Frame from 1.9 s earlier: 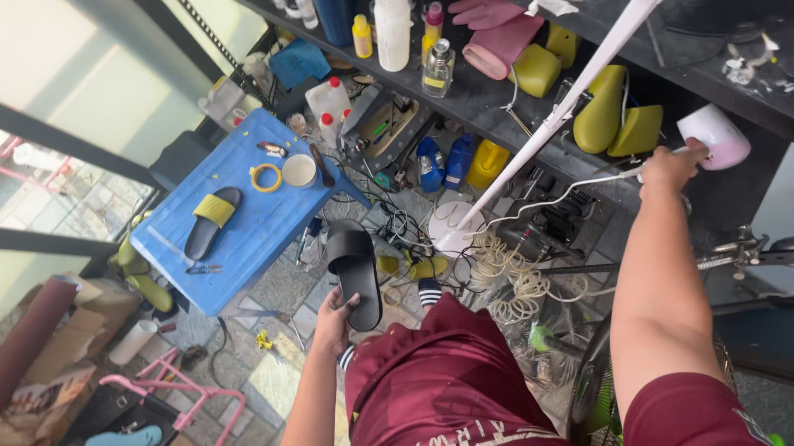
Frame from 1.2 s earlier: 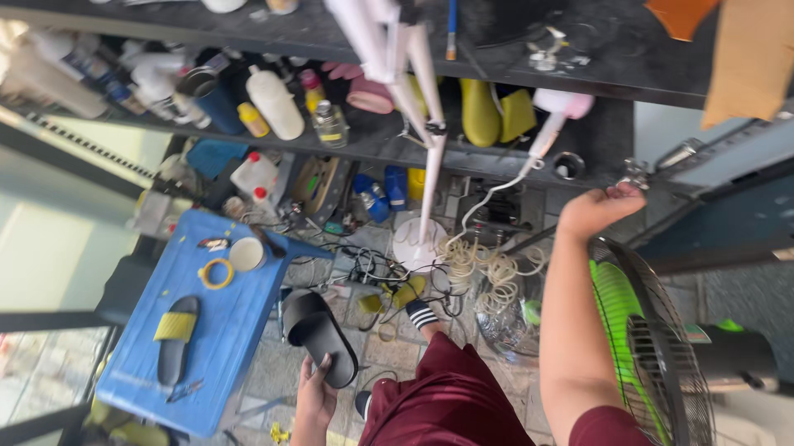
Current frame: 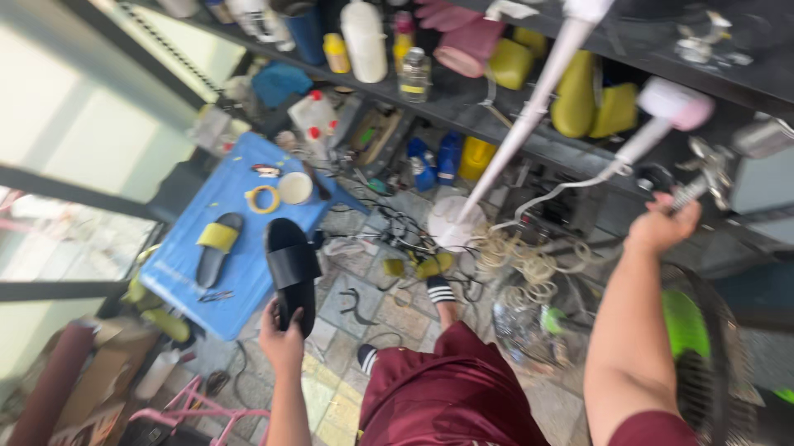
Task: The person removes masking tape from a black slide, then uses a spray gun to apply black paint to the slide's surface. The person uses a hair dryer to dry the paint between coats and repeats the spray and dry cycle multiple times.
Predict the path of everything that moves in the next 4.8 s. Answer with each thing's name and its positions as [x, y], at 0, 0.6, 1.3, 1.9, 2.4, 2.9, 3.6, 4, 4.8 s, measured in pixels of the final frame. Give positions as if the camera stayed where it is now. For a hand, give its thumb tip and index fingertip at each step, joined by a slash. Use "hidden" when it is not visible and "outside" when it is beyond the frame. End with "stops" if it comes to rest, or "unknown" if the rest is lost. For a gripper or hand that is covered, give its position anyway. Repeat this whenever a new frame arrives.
black slide sandal: [292, 273] [258, 308] [235, 335] [237, 334] [237, 335] [230, 339] [228, 340] [226, 341] [234, 336]
metal spray gun: [711, 171] [527, 272] [230, 403] [196, 425] [195, 432] [199, 427] [198, 422] [201, 425] [218, 402]
left hand: [299, 313]/[277, 302] [246, 360]/[233, 339] [232, 389]/[221, 369] [231, 390]/[222, 368] [230, 389]/[219, 369] [221, 391]/[213, 380] [222, 387]/[211, 377] [222, 387]/[211, 377] [229, 391]/[217, 379]
right hand: [667, 193]/[681, 183] [532, 244]/[546, 233] [308, 334]/[317, 332] [280, 348]/[298, 344] [280, 360]/[296, 363] [281, 359]/[295, 363] [276, 350]/[297, 349] [276, 361]/[292, 364] [285, 339]/[302, 339]

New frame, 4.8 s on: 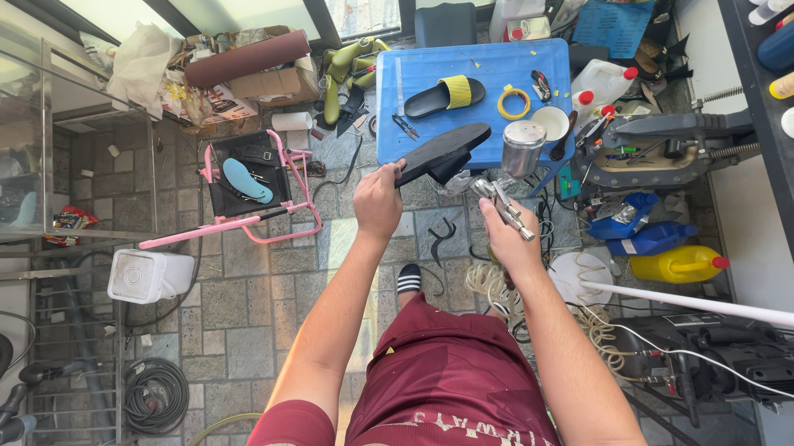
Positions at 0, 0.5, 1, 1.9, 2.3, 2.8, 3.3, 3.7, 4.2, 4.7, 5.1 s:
black slide sandal: [442, 154] [440, 157] [438, 161] [441, 163] [441, 163] [437, 163] [438, 167] stops
metal spray gun: [505, 195] [501, 195] [489, 200] [517, 194] [502, 198] [495, 200] [514, 197] [507, 198] [493, 208] [502, 205] [516, 201]
left hand: [389, 183]/[399, 166] [391, 188]/[394, 172] [389, 187]/[390, 169] [393, 186]/[394, 167] [392, 188]/[401, 170] [398, 189]/[399, 171] [403, 194]/[400, 176] [405, 197]/[401, 178] stops
right hand: [482, 202]/[484, 216] [483, 205]/[488, 216] [472, 216]/[473, 231] [497, 200]/[501, 213] [485, 210]/[488, 219] [478, 215]/[484, 234] [495, 206]/[497, 213] [489, 208]/[492, 216] [475, 223]/[477, 234] [487, 220]/[493, 238] [498, 211]/[498, 221]

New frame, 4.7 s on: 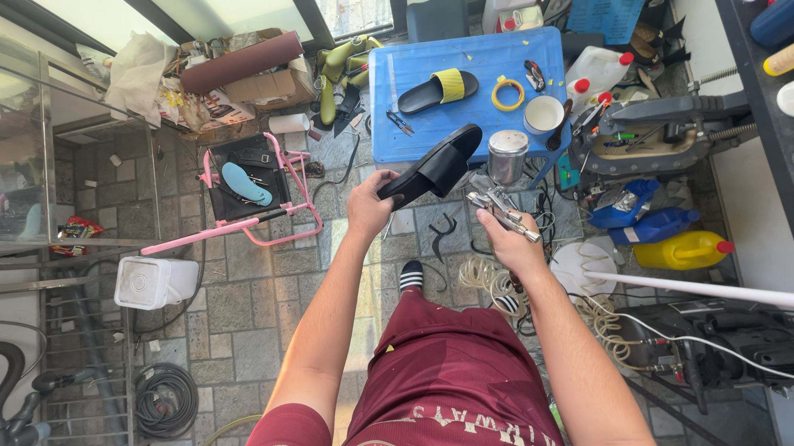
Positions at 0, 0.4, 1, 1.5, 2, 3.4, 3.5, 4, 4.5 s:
right hand: [481, 215]/[489, 232] [492, 206]/[493, 215] [475, 220]/[477, 224] [476, 221]/[484, 242] [485, 207]/[488, 221] [474, 221]/[482, 243] [473, 219]/[482, 242] [489, 207]/[492, 218] [479, 213]/[482, 218]

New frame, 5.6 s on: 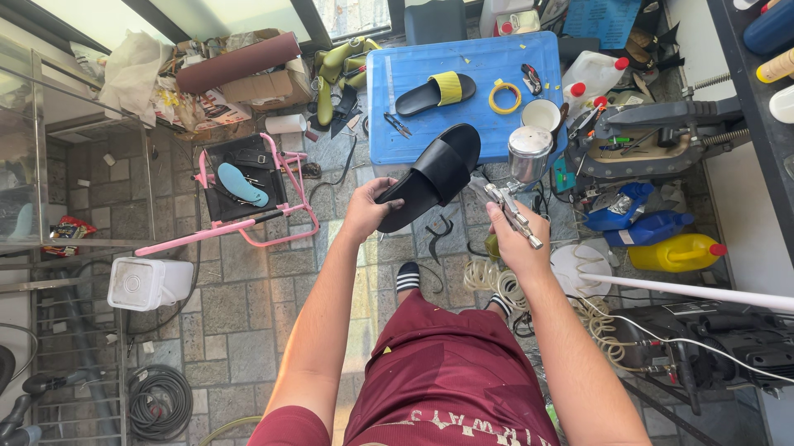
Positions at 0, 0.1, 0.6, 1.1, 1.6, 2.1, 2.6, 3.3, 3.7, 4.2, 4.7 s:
metal spray gun: [512, 197] [509, 197] [496, 203] [490, 206] [503, 199] [513, 199] [513, 199] [503, 202] [497, 205] [506, 203] [527, 201]
right hand: [491, 207]/[492, 218] [490, 208]/[493, 219] [479, 218]/[481, 223] [473, 222]/[482, 242] [488, 212]/[493, 230] [492, 209]/[493, 218] [494, 208]/[500, 220] [487, 216]/[493, 227] [481, 222]/[486, 241] [488, 218]/[493, 237] [504, 209]/[506, 215]

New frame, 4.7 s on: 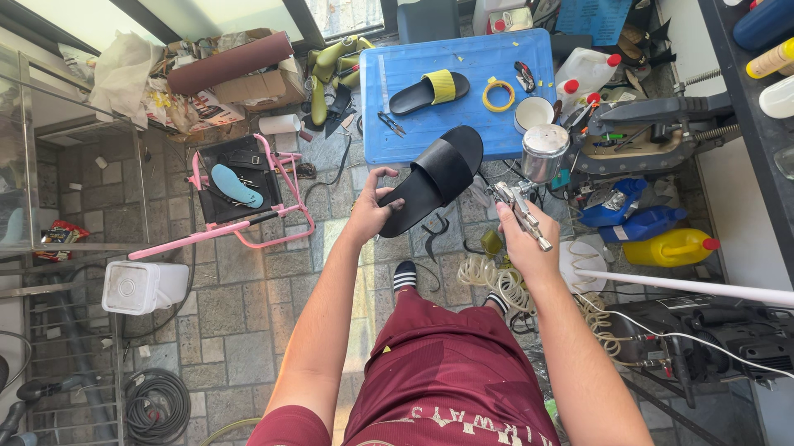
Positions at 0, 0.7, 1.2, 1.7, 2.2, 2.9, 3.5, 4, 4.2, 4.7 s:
metal spray gun: [524, 198] [499, 203] [497, 205] [521, 200] [504, 204] [498, 208] [517, 199] [493, 209] [494, 209] [511, 203]
right hand: [501, 206]/[503, 212] [481, 219]/[486, 231] [480, 217]/[483, 234] [498, 209]/[499, 216] [483, 217]/[484, 223] [481, 220]/[485, 237] [497, 208]/[499, 213] [478, 224]/[482, 238] [477, 225]/[480, 245] [492, 214]/[496, 227]

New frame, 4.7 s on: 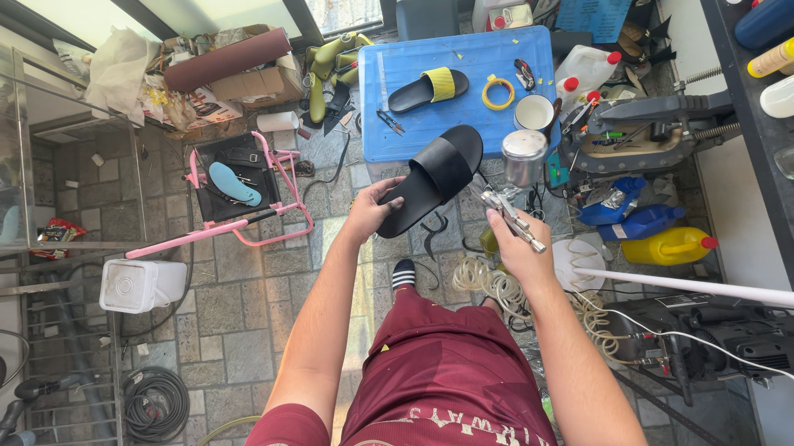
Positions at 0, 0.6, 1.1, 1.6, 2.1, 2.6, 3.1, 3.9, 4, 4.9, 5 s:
metal spray gun: [510, 202] [501, 208] [488, 212] [499, 208] [512, 203] [495, 206] [503, 203] [506, 203] [500, 205] [510, 202] [513, 201]
left hand: [402, 202]/[404, 179] [403, 202]/[405, 182] [401, 202]/[403, 181] [402, 202]/[403, 181] [403, 201]/[404, 181] [402, 203]/[410, 189] [402, 204]/[411, 191] [402, 204]/[411, 193] [402, 203]/[411, 194] [403, 203]/[410, 200] [403, 203]/[411, 201]
right hand: [490, 213]/[495, 226] [483, 219]/[490, 231] [473, 227]/[479, 248] [486, 220]/[492, 238] [492, 213]/[497, 225] [479, 223]/[486, 245] [488, 217]/[494, 237] [486, 216]/[489, 225] [482, 219]/[486, 230] [489, 214]/[494, 228] [491, 212]/[497, 227]

